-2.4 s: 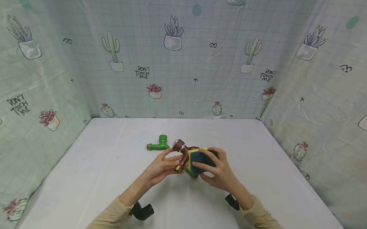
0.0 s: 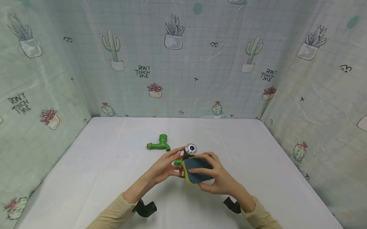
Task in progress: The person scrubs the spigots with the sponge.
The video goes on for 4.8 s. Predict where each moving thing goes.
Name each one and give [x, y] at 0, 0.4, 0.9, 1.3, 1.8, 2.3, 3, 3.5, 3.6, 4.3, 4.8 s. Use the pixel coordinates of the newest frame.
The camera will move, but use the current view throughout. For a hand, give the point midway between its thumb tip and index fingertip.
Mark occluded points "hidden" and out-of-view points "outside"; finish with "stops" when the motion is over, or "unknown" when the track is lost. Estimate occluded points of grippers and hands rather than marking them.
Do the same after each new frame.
brown spigot: [188, 157] [189, 155] [189, 153] [183, 158] [183, 154] [182, 154] [184, 158] [184, 162] [184, 161] [184, 158] [187, 165]
yellow and dark green sponge: [197, 170] [197, 169] [198, 168] [203, 165] [210, 161] [209, 157] [203, 161] [203, 154] [203, 154] [206, 158] [206, 159]
left hand: [182, 151] [183, 153] [183, 155] [182, 156] [180, 155] [180, 157] [184, 161] [185, 166] [184, 165] [182, 159] [185, 162]
right hand: [192, 179] [191, 177] [191, 174] [196, 173] [203, 166] [203, 164] [195, 168] [196, 158] [195, 159] [201, 168] [201, 168]

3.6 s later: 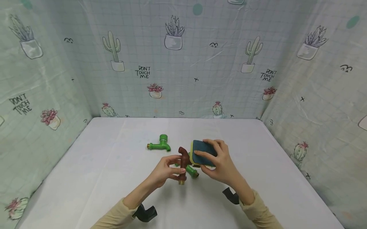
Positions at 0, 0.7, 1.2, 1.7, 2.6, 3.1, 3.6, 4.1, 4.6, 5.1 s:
brown spigot: [185, 161] [185, 158] [188, 164] [188, 177] [184, 166] [181, 161] [182, 160] [184, 162] [178, 154] [182, 157]
yellow and dark green sponge: [203, 153] [206, 157] [206, 158] [203, 162] [209, 163] [205, 166] [205, 159] [201, 157] stops
left hand: [185, 165] [183, 159] [186, 162] [192, 171] [185, 169] [184, 164] [184, 164] [182, 164] [179, 156] [183, 158]
right hand: [196, 159] [202, 168] [201, 167] [198, 171] [205, 170] [198, 174] [197, 164] [195, 157] [195, 161] [195, 164]

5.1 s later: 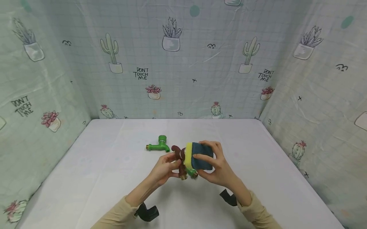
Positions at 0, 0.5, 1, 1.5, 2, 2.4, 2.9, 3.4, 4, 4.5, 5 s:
brown spigot: [181, 158] [181, 161] [183, 160] [178, 153] [177, 151] [177, 153] [179, 150] stops
yellow and dark green sponge: [199, 156] [200, 151] [200, 159] [196, 170] [196, 172] [203, 165] [203, 167] [198, 168] [201, 168] [196, 170] [199, 168]
left hand: [182, 158] [184, 161] [183, 159] [177, 155] [177, 153] [178, 152] [179, 149] [170, 148] [177, 147] [179, 149] [177, 151]
right hand: [194, 164] [196, 157] [195, 167] [188, 178] [189, 182] [196, 170] [196, 173] [191, 174] [195, 174] [188, 177] [193, 174]

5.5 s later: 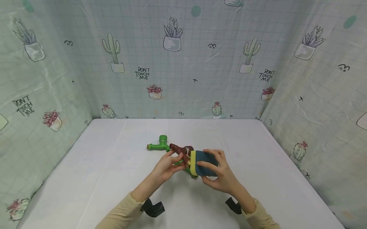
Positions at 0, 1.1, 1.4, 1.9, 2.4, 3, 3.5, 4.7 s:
brown spigot: [182, 152] [182, 152] [184, 155] [186, 158] [187, 161] [188, 161] [184, 160] [164, 149]
yellow and dark green sponge: [204, 163] [204, 161] [209, 157] [203, 155] [205, 149] [205, 150] [206, 150] [218, 153]
left hand: [180, 151] [180, 152] [184, 154] [189, 159] [191, 161] [189, 161] [187, 161] [156, 145]
right hand: [198, 171] [198, 172] [202, 165] [197, 164] [197, 157] [197, 157] [198, 156] [212, 157]

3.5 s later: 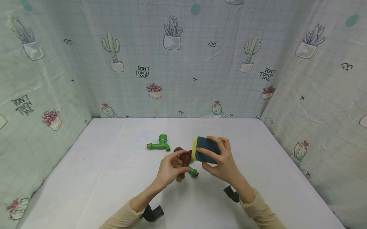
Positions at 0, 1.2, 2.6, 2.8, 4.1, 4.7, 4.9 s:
brown spigot: [183, 162] [163, 147] [156, 151] [155, 155] stops
yellow and dark green sponge: [206, 150] [218, 153] [219, 154] [217, 154] [219, 155] [224, 158] [225, 159]
left hand: [187, 161] [156, 145] [150, 151] [149, 157] [144, 155] [164, 151] [178, 150]
right hand: [198, 156] [212, 157] [213, 159] [212, 159] [213, 160] [218, 163] [220, 164]

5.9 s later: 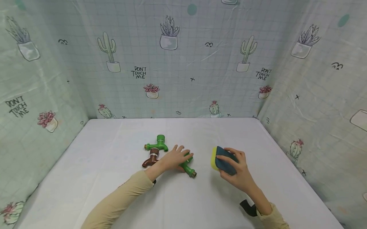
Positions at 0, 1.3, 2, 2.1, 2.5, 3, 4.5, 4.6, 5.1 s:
yellow and dark green sponge: [224, 160] [209, 159] [205, 160] [204, 160] [205, 155] [201, 157] [198, 166] [199, 164] [205, 156]
left hand: [188, 164] [190, 158] [185, 154] [185, 153] [184, 157] [182, 154] [181, 156] stops
right hand: [218, 165] [203, 165] [198, 166] [197, 167] [198, 159] [194, 163] [193, 175] [194, 172] [199, 162]

